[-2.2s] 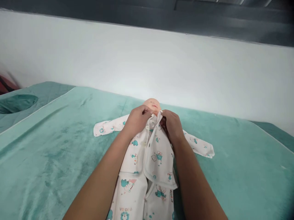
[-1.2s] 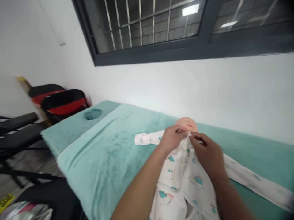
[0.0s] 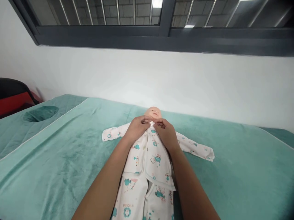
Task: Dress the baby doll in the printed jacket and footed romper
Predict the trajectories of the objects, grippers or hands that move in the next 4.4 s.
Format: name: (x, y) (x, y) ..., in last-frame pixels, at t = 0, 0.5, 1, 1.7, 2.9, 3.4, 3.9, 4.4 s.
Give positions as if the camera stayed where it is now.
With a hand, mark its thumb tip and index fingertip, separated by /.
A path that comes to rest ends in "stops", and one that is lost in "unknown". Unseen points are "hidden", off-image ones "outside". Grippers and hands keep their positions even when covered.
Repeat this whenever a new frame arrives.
left hand: (150, 125)/(154, 120) (149, 125)/(153, 122) (152, 123)/(155, 122) (152, 123)/(152, 122) (149, 132)/(147, 135) (150, 137)/(150, 136) (152, 132)/(150, 135) (153, 133)/(149, 135)
right hand: (156, 125)/(154, 122) (155, 125)/(154, 122) (155, 126)/(155, 122) (156, 126)/(154, 122) (152, 136)/(153, 137) (152, 139)/(152, 137) (153, 140)/(153, 134) (156, 133)/(153, 136)

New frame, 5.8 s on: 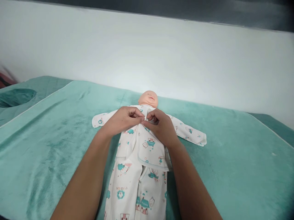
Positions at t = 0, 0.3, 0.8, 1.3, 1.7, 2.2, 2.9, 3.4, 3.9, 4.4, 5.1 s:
left hand: (143, 120)/(143, 121) (141, 120)/(141, 121) (144, 118)/(143, 115) (145, 118)/(145, 117) (144, 120)/(142, 120) (140, 135)/(141, 133) (139, 134)/(137, 134) (142, 135)/(139, 134) (143, 135)/(141, 133) (142, 135)/(141, 133) (136, 136)/(142, 131)
right hand: (144, 122)/(148, 121) (144, 122)/(148, 121) (147, 119)/(148, 122) (147, 119)/(147, 121) (145, 121)/(153, 131) (144, 149)/(149, 149) (143, 141)/(148, 145) (144, 134)/(147, 141) (145, 132)/(147, 141) (141, 141)/(147, 137) (140, 141)/(148, 135)

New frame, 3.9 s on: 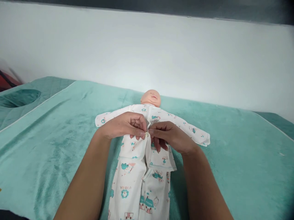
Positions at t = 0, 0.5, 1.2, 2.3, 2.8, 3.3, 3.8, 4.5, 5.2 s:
white printed baby jacket: (148, 133) (148, 134) (148, 134) (148, 134) (149, 130) (146, 139) (148, 132) (150, 134) (153, 117)
baby doll in printed pants: (145, 149) (145, 149) (145, 149) (145, 149) (145, 149) (145, 149) (145, 149) (146, 153) (151, 133)
left hand: (147, 135)/(144, 132) (145, 134)/(145, 132) (140, 135)/(146, 131) (146, 131)/(148, 130) (134, 137)/(144, 142) (110, 166)/(118, 162) (102, 122)/(101, 113) (128, 135)/(130, 124) (136, 115)/(137, 114)
right hand: (149, 131)/(151, 141) (144, 140)/(150, 136) (144, 141)/(151, 134) (147, 132)/(151, 133) (146, 152)/(154, 164) (171, 171)/(171, 174) (198, 134)/(203, 129) (168, 138)/(170, 145) (170, 117)/(165, 114)

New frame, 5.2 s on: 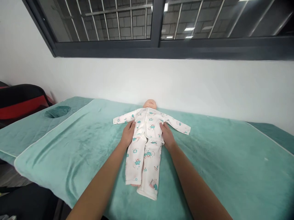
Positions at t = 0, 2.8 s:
white printed baby jacket: (149, 124) (136, 133)
baby doll in printed pants: (147, 136) (134, 151)
right hand: (160, 123)/(158, 122) outside/(105, 156)

